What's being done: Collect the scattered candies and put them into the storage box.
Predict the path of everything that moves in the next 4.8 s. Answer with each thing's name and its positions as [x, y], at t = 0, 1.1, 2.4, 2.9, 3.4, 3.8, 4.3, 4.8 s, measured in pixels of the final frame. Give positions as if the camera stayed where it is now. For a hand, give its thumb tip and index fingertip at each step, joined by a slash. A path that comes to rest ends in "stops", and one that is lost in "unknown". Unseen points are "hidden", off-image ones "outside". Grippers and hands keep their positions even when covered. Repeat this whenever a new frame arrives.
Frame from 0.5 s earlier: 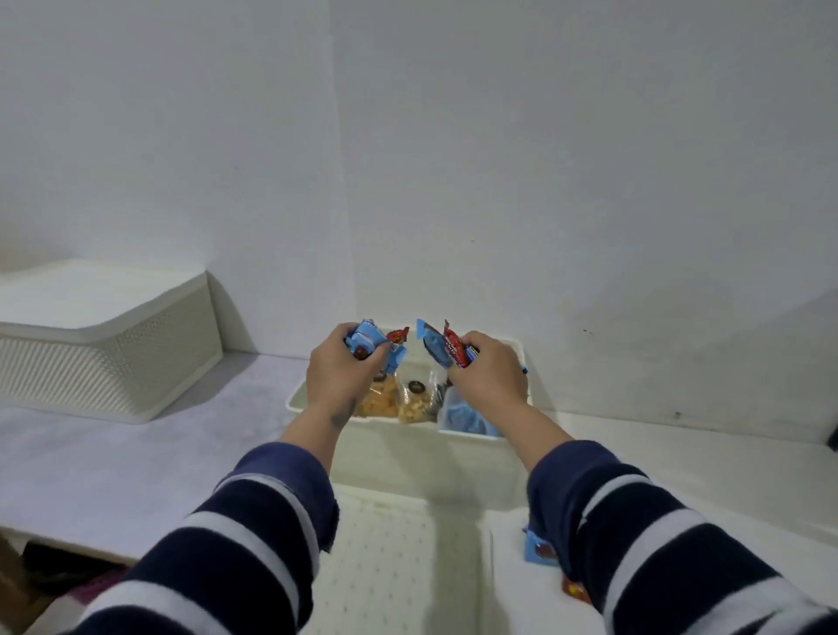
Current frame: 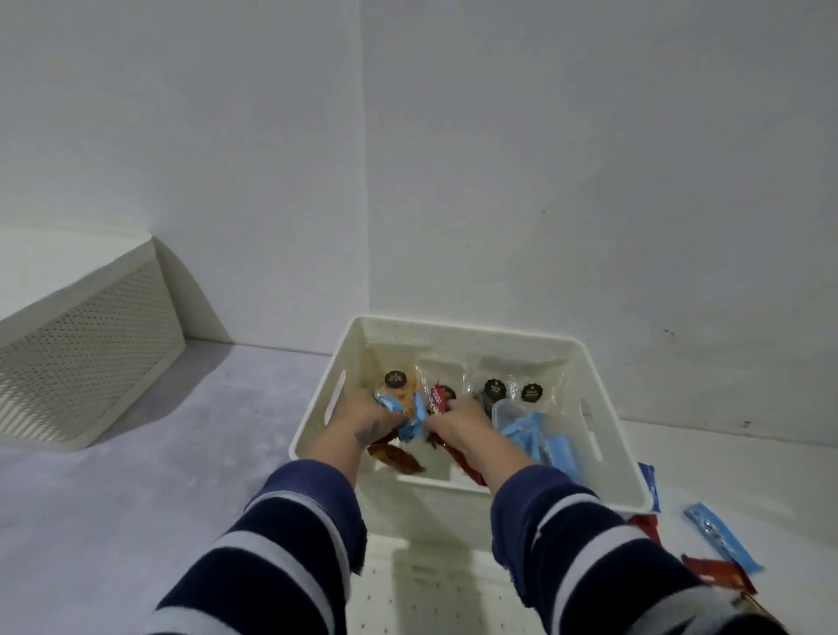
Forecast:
bunch of light blue and red candies: [397, 422] [392, 445] stops
bunch of blue and red candies: [441, 416] hidden [449, 455] stops
bunch of light blue and red wrapped candies: hidden [689, 628] outside outside [673, 585] [692, 615] outside outside
bunch of red, yellow and blue wrapped candies: hidden outside outside outside [733, 606] outside outside outside
left hand: [409, 415]/[389, 412] [659, 454]/[639, 425] outside/[688, 603] outside/[672, 595] [671, 597]/[637, 561] [682, 627]/[654, 574] outside/[652, 597] outside/[664, 623]
right hand: [419, 426]/[426, 424] [683, 453]/[678, 434] outside/[715, 577] outside/[710, 558] [721, 626]/[693, 564] outside/[698, 598] outside/[714, 611] outside

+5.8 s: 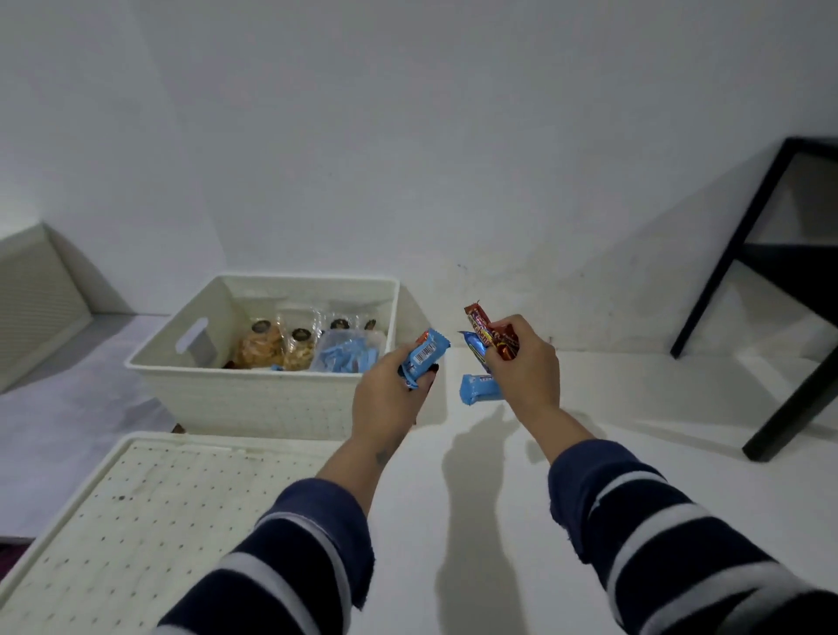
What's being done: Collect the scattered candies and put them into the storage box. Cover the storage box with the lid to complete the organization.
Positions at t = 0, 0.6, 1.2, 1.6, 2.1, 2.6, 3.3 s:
bunch of light blue and red wrapped candies: [422, 357] [211, 285] [218, 358] [218, 358] hidden hidden hidden
bunch of red, yellow and blue wrapped candies: [487, 350] [269, 288] [264, 361] [264, 361] hidden hidden hidden
white perforated box lid: [190, 537] [190, 537] [190, 537] [190, 537] [190, 537] [206, 564] [199, 400]
left hand: [435, 370]/[424, 344] [230, 295]/[224, 286] [230, 313]/[225, 320] [171, 359]/[179, 341] [61, 571]/[62, 522] [35, 630]/[34, 559] [9, 470]/outside
right hand: [486, 345]/[489, 333] [276, 291]/[275, 285] [264, 326]/[270, 326] [234, 358]/[253, 354] [251, 578]/[291, 534] [237, 621]/[313, 566] [234, 459]/[313, 407]

